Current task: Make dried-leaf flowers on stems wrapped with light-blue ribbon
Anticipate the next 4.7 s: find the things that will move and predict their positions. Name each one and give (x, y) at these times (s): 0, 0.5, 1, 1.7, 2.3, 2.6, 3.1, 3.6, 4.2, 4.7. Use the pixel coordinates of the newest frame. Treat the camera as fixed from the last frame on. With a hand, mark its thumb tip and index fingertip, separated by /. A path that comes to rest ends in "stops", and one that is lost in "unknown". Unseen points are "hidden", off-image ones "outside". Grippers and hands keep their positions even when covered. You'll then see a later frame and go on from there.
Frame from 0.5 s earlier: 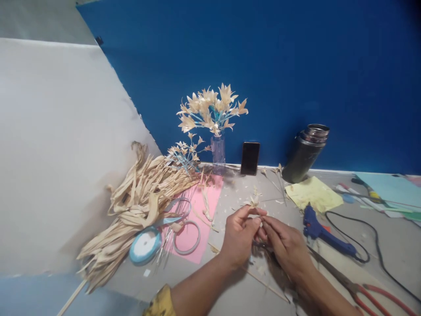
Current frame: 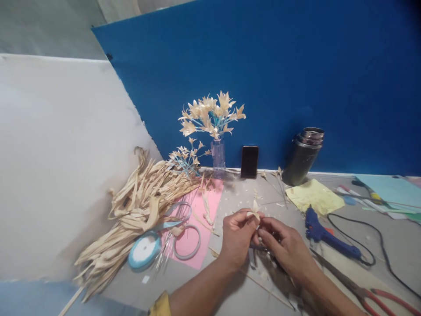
dried-leaf flower on a thin stem: (255, 212) (252, 215) (270, 235) (274, 224) (259, 198) (255, 188) (261, 174) (268, 194) (258, 169) (280, 163)
left hand: (263, 216)/(265, 220) (260, 219)/(262, 224) (260, 235)/(279, 235) (275, 228)/(276, 244) (266, 217)/(270, 219) (267, 215)/(270, 218) (267, 210)/(272, 211) (269, 219)/(276, 222) (265, 216)/(265, 214) (271, 225)/(263, 240)
right hand: (261, 229)/(255, 227) (266, 226)/(260, 228) (271, 230)/(261, 230) (268, 227)/(263, 237) (263, 228)/(263, 239) (264, 229)/(260, 235) (265, 223)/(259, 229) (267, 220)/(260, 227) (266, 221)/(261, 226) (276, 212)/(273, 211)

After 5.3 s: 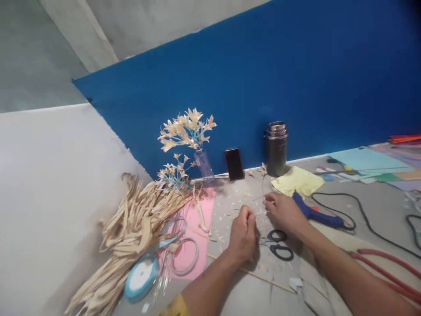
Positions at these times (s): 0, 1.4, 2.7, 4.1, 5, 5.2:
black-handled scissors: (272, 243) (272, 243) (272, 243) (259, 245) outside (154, 312)
left hand: (252, 214)/(254, 224) (264, 229)/(267, 231) (197, 226)/(196, 225) (166, 285)/(165, 295) (142, 275)/(138, 290) (149, 273)/(148, 278)
right hand: (265, 201)/(262, 202) (265, 214)/(268, 223) (250, 230)/(251, 235) (264, 252)/(266, 254) (152, 315)/outside (159, 300)/outside

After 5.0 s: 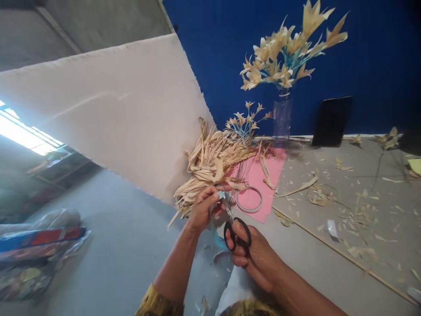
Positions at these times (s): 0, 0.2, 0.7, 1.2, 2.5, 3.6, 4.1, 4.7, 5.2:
black-handled scissors: (232, 224) (234, 220) (229, 219) (259, 245) (349, 245) (349, 240) (414, 231) outside outside
light-blue ribbon spool: (221, 197) (223, 194) (221, 195) (248, 198) (329, 205) (323, 199) (317, 201) (310, 202) (249, 120)
strip of light-blue ribbon: hidden hidden hidden hidden (293, 236) (290, 235) (288, 235) (271, 244) (256, 226)
left hand: (221, 192)/(217, 201) (224, 194)/(221, 197) (221, 202)/(221, 192) (249, 208)/(241, 186) (340, 210)/(343, 197) (330, 206)/(322, 217) (318, 192)/(318, 201) (317, 230)/(305, 191) (262, 137)/(247, 113)
right hand: (233, 221)/(227, 238) (237, 214)/(225, 230) (230, 218)/(225, 234) (258, 270)/(256, 272) (372, 260)/(329, 262) (384, 251)/(346, 271) outside/(413, 268) outside/(399, 269) outside/(398, 263)

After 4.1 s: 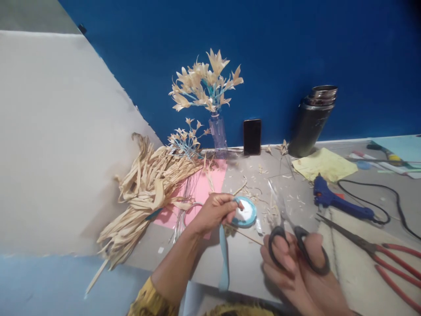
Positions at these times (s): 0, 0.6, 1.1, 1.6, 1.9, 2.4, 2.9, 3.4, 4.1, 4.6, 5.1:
black-handled scissors: (287, 226) (300, 233) (298, 235) (307, 230) (274, 179) (295, 167) (294, 169) (294, 171) (330, 157) (319, 165) (292, 187)
light-blue ribbon spool: (243, 212) (244, 210) (179, 145) (204, 182) stops
strip of light-blue ribbon: (224, 253) (216, 264) (190, 259) (167, 264) (252, 191) (256, 233) (244, 236) (246, 222) (283, 225) (272, 241) (266, 234)
left hand: (242, 204)/(246, 209) (249, 235)/(240, 200) (191, 163)/(177, 138) (211, 194)/(202, 172) (245, 196)/(242, 159) (269, 194)/(272, 195) (273, 199)/(272, 168) (273, 177)/(260, 152) (303, 228)/(320, 231) (287, 205)/(279, 194) (276, 195)/(272, 201)
right hand: (314, 236)/(290, 254) (301, 237)/(291, 251) (298, 243)/(292, 244) (300, 253)/(291, 242) (263, 196)/(259, 187) (278, 181)/(281, 176) unknown

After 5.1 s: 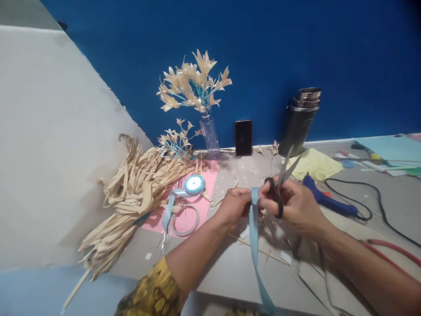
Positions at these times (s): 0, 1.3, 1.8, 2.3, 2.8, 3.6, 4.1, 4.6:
black-handled scissors: (278, 187) (269, 179) (269, 181) (254, 199) (255, 196) (256, 199) (257, 200) (256, 195)
strip of light-blue ribbon: (254, 235) (241, 244) (244, 232) (249, 240) (224, 226) (228, 229) (227, 230) (220, 224)
left hand: (264, 196)/(260, 202) (257, 190)/(260, 205) (250, 184)/(262, 194) (261, 197)/(260, 203) (230, 173)/(236, 177) (240, 179)/(239, 186) (245, 186)/(245, 193) (244, 185)/(244, 195)
right hand: (262, 198)/(265, 193) (256, 193)/(258, 185) (268, 192)/(264, 187) (262, 197)/(261, 197) (256, 195)/(253, 214) (258, 198)/(256, 220) (263, 197)/(259, 221) (259, 196)/(259, 215)

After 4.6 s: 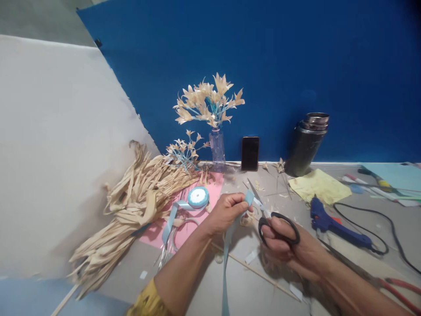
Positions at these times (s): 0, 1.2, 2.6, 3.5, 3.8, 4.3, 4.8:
black-handled scissors: (267, 217) (375, 169) (303, 188) (294, 191) (280, 199) (296, 194) (277, 203)
strip of light-blue ribbon: (227, 246) (219, 264) (253, 256) (249, 253) (252, 255) (264, 254) (266, 259)
left hand: (254, 205)/(253, 214) (259, 219)/(263, 229) (273, 224)/(268, 229) (262, 213)/(258, 211) (266, 216)/(262, 216) (259, 203)/(268, 219) (260, 210)/(254, 214)
right hand: (271, 218)/(269, 239) (351, 173)/(336, 199) (281, 199)/(288, 194) (277, 199)/(280, 197) (264, 211)/(268, 202) (276, 204)/(285, 206) (262, 219)/(264, 209)

